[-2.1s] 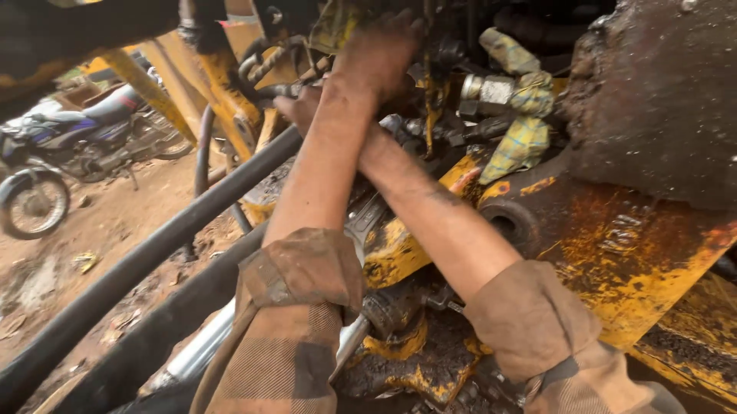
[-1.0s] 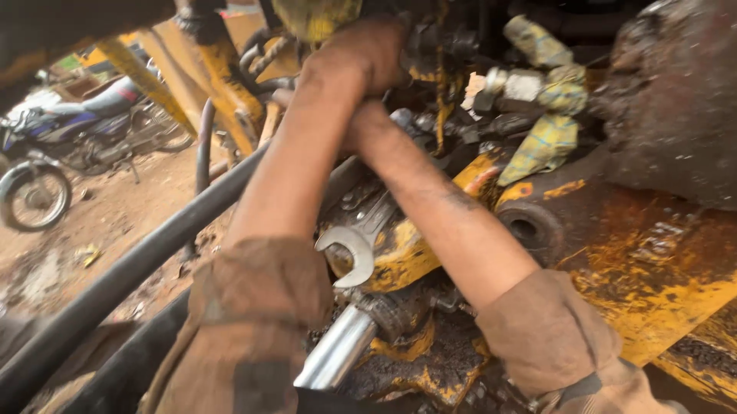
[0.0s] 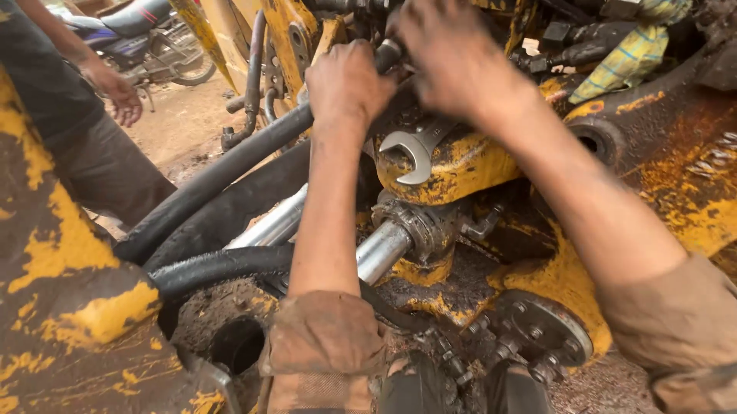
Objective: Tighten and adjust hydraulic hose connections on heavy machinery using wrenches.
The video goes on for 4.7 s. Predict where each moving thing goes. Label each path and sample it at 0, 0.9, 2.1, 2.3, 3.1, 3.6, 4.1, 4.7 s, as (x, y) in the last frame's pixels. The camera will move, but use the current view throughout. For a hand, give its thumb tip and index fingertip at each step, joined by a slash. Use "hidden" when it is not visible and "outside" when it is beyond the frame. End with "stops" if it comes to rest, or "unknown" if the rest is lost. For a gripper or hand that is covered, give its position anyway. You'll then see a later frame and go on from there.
large steel open-end wrench: (438, 129) (450, 73) (446, 52) (453, 54) hidden hidden outside (462, 29)
black hydraulic hose with metal fitting: (256, 147) (279, 146) (290, 145) (291, 143) stops
left hand: (389, 61)/(364, 72) (405, 85)/(378, 67) (379, 75)/(374, 68) (383, 77)/(377, 67) (377, 70)/(376, 61) (384, 74)/(381, 64) (385, 75)/(379, 71) (383, 75)/(381, 72)
right hand: (424, 78)/(403, 26) (416, 128)/(388, 111) (415, 104)/(393, 79) (415, 130)/(402, 89) unknown

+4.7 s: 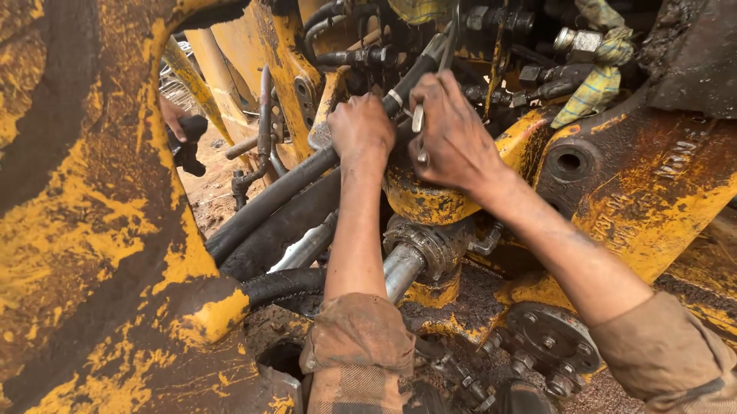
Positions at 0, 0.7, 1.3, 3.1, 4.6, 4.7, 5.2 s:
large steel open-end wrench: (440, 78) (451, 85) (454, 90) hidden (454, 85) (454, 88) (464, 68)
right hand: (430, 132)/(418, 98) (425, 176)/(417, 125) (413, 189)/(419, 144) unknown

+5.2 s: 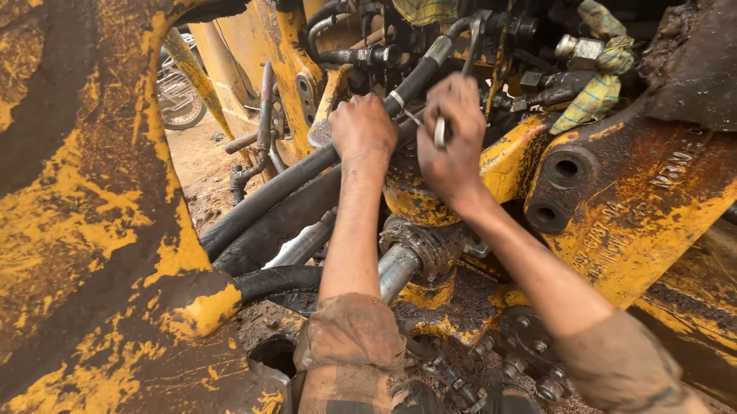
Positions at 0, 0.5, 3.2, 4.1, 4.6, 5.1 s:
large steel open-end wrench: (464, 78) (446, 57) (475, 50) (453, 77) (454, 107) (455, 136)
right hand: (425, 126)/(429, 132) (410, 70)/(418, 75) (469, 44)/(469, 48) (418, 99)/(413, 115) (428, 46)/(422, 50) unknown

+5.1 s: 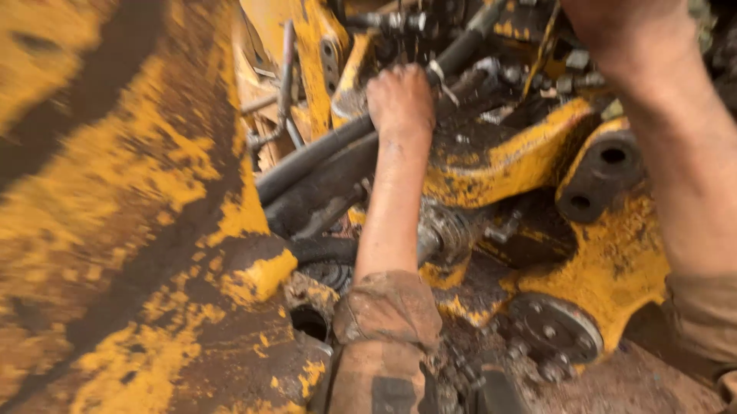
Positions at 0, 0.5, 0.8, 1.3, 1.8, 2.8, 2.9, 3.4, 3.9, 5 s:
large steel open-end wrench: (492, 115) (490, 144) (492, 146) (511, 135) (520, 133) (519, 139) (517, 138) (516, 138) (523, 136) (526, 132)
black hydraulic hose with metal fitting: (328, 146) (340, 146) (368, 136) stops
left hand: (417, 95)/(409, 86) (454, 74)/(419, 67) (492, 48)/(499, 4) (515, 30)/outside unknown

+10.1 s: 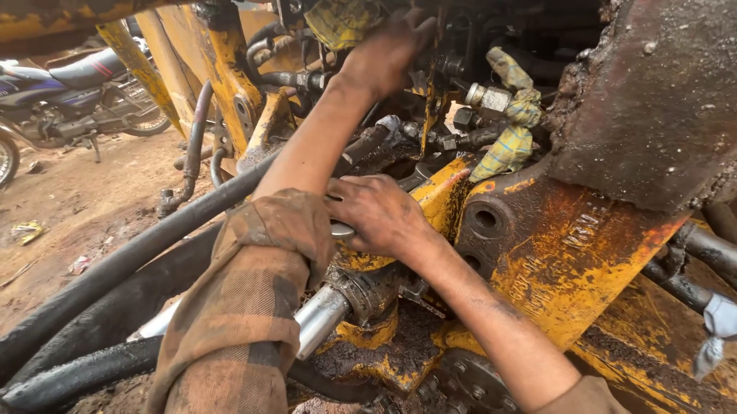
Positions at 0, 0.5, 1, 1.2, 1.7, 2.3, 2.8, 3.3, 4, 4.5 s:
left hand: (407, 78)/(430, 27) (399, 69)/(425, 29) (401, 58)/(425, 33) (408, 67)/(427, 34) (401, 59)/(420, 34) (410, 76)/(425, 54) (401, 49)/(420, 21) (407, 68)/(426, 36) (411, 66)/(430, 35) (404, 55)/(418, 36)
right hand: (343, 237)/(318, 206) (344, 235)/(319, 208) (350, 238)/(320, 209) (345, 236)/(325, 211) (352, 239)/(325, 211) (349, 232)/(330, 213) (354, 238)/(326, 213) (356, 239)/(327, 213) stops

